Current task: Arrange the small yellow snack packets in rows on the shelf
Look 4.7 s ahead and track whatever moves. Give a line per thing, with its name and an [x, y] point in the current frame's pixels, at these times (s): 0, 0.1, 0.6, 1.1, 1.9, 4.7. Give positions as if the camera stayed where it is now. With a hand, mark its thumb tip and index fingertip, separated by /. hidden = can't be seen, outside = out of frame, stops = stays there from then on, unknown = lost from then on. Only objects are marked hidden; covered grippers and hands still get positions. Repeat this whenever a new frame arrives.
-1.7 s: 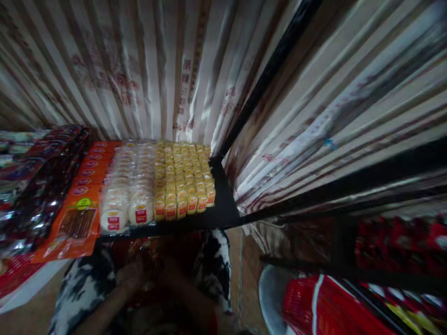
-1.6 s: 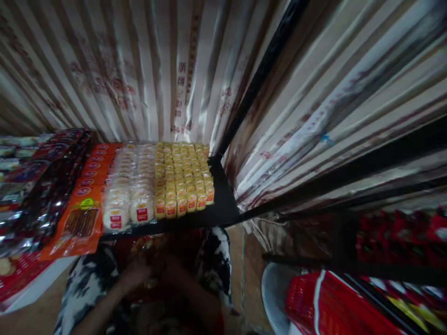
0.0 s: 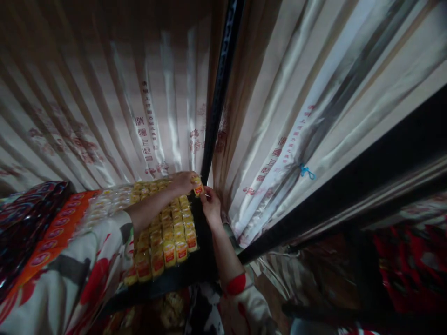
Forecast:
small yellow snack packet: [198, 187] [198, 186] [192, 192] [192, 191] [191, 193] [186, 189]
left hand: [197, 185]/[198, 180] [197, 184]/[199, 179] [192, 186]/[193, 187] [190, 183]/[191, 183] [189, 182]/[191, 182] outside/[124, 326]
right hand: [202, 193]/[202, 188] [202, 192]/[202, 188] [195, 196]/[194, 194] [192, 195]/[193, 189] [191, 196]/[192, 191] [138, 334]/[133, 326]

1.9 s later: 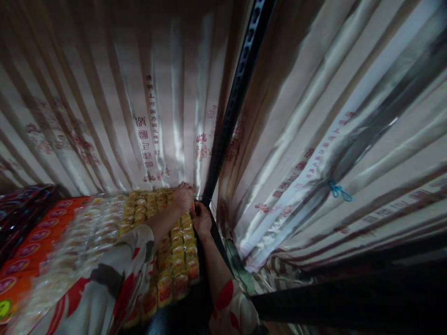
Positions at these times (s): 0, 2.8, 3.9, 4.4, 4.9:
small yellow snack packet: hidden outside [179, 278] [203, 203] [196, 208]
left hand: [191, 196]/[194, 195] outside [163, 289]/[169, 265] [199, 206]/[205, 201] [194, 208]/[197, 206]
right hand: [193, 210]/[194, 204] outside [191, 302]/[188, 279] [206, 216]/[208, 205] [197, 216]/[197, 210]

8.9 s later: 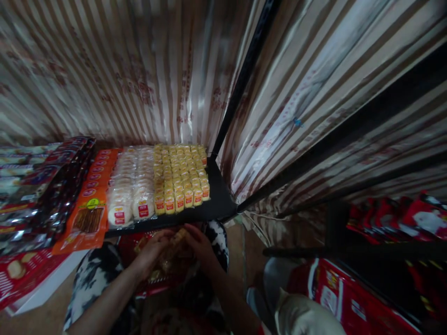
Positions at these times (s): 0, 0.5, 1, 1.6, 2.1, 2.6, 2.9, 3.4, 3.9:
small yellow snack packet: [179, 236] [188, 226] [202, 208] [216, 159] [209, 163] [210, 163] [208, 167] [208, 163] hidden
left hand: [174, 241]/[176, 235] [181, 222]/[188, 225] [199, 208]/[195, 200] [215, 156]/[218, 148] [209, 159]/[213, 159] [212, 160]/[216, 158] [210, 158]/[213, 159] [208, 157]/[210, 158] [208, 157]/[208, 157]
right hand: [186, 234]/[184, 225] [201, 223]/[197, 218] [211, 210]/[208, 206] [221, 169]/[220, 159] [212, 172]/[211, 164] [212, 168]/[213, 162] [209, 169]/[209, 163] [216, 161]/[212, 158] [215, 158]/[208, 156]

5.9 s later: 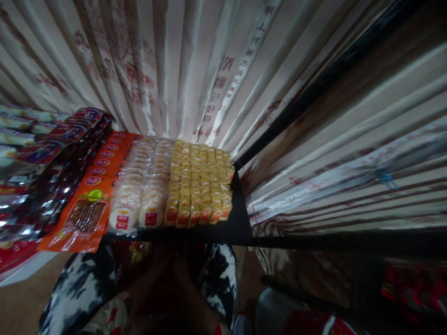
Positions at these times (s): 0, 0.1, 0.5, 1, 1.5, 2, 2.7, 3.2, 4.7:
small yellow snack packet: hidden hidden hidden hidden [187, 269] [205, 258] [241, 242] [250, 184] [235, 182]

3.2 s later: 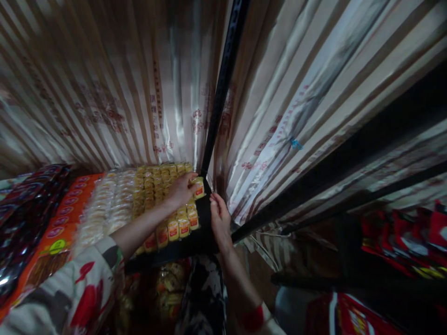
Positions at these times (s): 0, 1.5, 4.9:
left hand: [197, 186]/[199, 177] [195, 184]/[197, 184] [134, 302]/[144, 288]
right hand: [213, 202]/[213, 193] [197, 192]/[197, 184] [148, 294]/[140, 279]

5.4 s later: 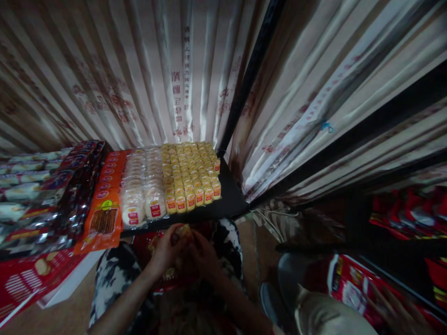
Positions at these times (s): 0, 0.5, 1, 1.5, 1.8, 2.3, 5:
small yellow snack packet: [184, 232] [209, 207] [227, 173] [221, 174] [218, 175] [219, 172] [221, 172]
left hand: [186, 237]/[184, 227] [215, 206]/[212, 199] [231, 169]/[233, 165] [223, 168]/[224, 168] [221, 168]/[220, 167] [222, 165]/[220, 163] unknown
right hand: [190, 244]/[188, 231] [217, 215]/[215, 202] [233, 177]/[234, 169] [224, 176]/[224, 168] [221, 176]/[221, 167] [228, 163]/[219, 160] [184, 240]/[177, 239]

